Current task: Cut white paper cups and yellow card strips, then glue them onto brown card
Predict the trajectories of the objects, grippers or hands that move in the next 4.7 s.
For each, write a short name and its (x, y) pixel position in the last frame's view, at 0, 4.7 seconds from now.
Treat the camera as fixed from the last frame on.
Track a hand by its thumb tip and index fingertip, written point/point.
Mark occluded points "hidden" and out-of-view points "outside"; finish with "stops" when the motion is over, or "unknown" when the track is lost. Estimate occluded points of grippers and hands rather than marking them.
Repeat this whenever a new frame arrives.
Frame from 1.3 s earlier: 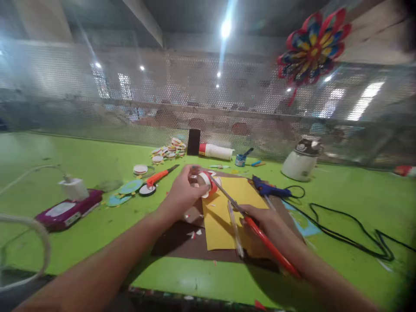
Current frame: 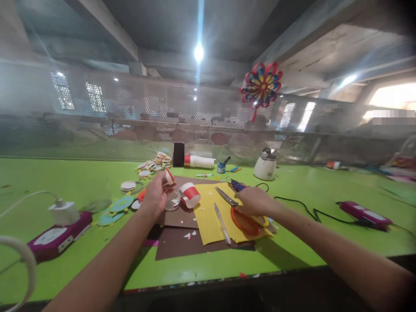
white paper cup base with red edge: (169, 178) (188, 185)
left hand: (167, 173)/(169, 175) (193, 181)/(190, 179)
right hand: (234, 204)/(233, 199) (224, 161)/(224, 161)

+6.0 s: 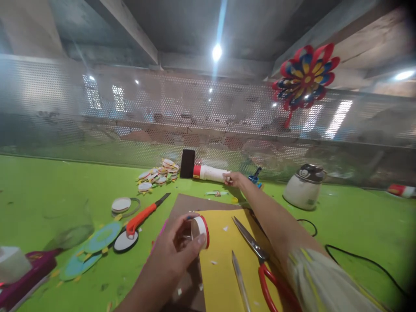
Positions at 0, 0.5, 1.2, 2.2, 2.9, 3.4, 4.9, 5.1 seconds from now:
large scissors with red and yellow handles: (263, 258) (263, 258) (263, 258) (281, 248) (250, 276) (256, 283) (266, 273) (264, 264)
white paper cup base with red edge: (200, 231) (205, 234) (201, 232) (193, 226) (203, 231) (196, 228) stops
left hand: (207, 233)/(203, 219) (213, 241)/(207, 222) (207, 239)/(204, 221) (198, 242)/(196, 207) (204, 237)/(198, 217) (198, 231)/(200, 221) (209, 246)/(198, 211) (211, 248)/(199, 209)

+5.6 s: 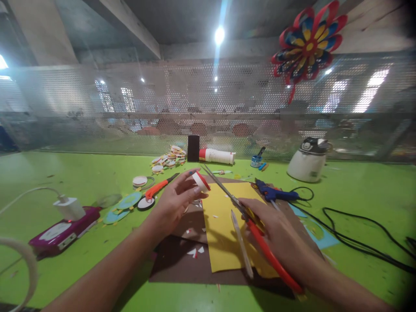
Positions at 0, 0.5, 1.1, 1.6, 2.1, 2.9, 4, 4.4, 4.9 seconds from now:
left hand: (203, 188)/(200, 170) (201, 188)/(203, 178) (203, 188)/(203, 179) (202, 189)/(204, 179) (202, 189)/(205, 178) (202, 189)/(205, 177) (206, 192)/(204, 178) (206, 192)/(205, 179) (207, 190)/(204, 174)
right hand: (249, 226)/(234, 207) (250, 229)/(234, 216) (249, 230)/(235, 219) (232, 227)/(232, 217) (247, 233)/(237, 225) (255, 235)/(238, 227) (257, 231)/(238, 221) (257, 229)/(238, 221) (258, 227)/(239, 218)

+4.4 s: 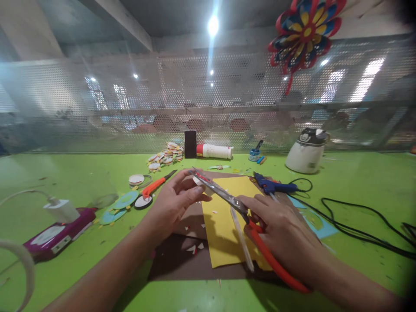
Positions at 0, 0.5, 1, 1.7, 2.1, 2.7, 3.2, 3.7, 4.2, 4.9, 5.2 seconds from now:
left hand: (203, 188)/(202, 174) (203, 185)/(201, 169) (207, 188)/(204, 171) (200, 182)/(197, 168) (204, 184)/(197, 168) (205, 186)/(201, 175) (202, 183)/(198, 172) (202, 184)/(196, 169) (200, 182)/(193, 170) (197, 178)/(192, 174) (201, 185)/(196, 172)
right hand: (256, 223)/(237, 216) (257, 221)/(238, 213) (258, 223)/(237, 215) (258, 221)/(237, 214) (260, 221)/(238, 209) (259, 223)/(237, 209) (255, 219)/(236, 210) (256, 224)/(238, 218) (253, 222)/(239, 220) (252, 214)/(236, 203) (259, 218)/(236, 200)

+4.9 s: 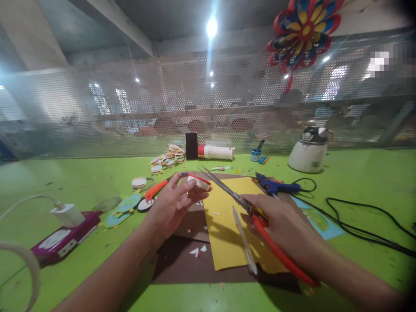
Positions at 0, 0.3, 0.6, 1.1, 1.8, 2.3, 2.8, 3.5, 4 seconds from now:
left hand: (198, 180)/(193, 176) (202, 187)/(197, 174) (203, 189)/(204, 183) (205, 189)/(206, 183) (207, 191)/(201, 177) (209, 193)/(199, 176) stops
right hand: (255, 215)/(238, 205) (261, 219)/(238, 201) (256, 220)/(236, 203) (256, 220)/(240, 215) (264, 224)/(239, 207) (257, 221)/(238, 210) (257, 221)/(239, 212) (262, 223)/(239, 213) (263, 226)/(241, 217)

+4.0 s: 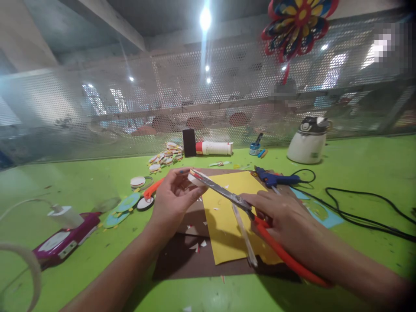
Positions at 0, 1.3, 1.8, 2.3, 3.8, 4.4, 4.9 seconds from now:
left hand: (205, 186)/(192, 173) (200, 181)/(193, 173) (203, 185)/(194, 176) (203, 184)/(196, 177) (197, 181)/(196, 172) (191, 175)/(198, 175) (189, 176)/(198, 174)
right hand: (261, 219)/(239, 211) (266, 216)/(240, 209) (263, 216)/(238, 206) (264, 218)/(237, 207) (261, 217)/(237, 209) (244, 220)/(242, 226) (251, 218)/(238, 214)

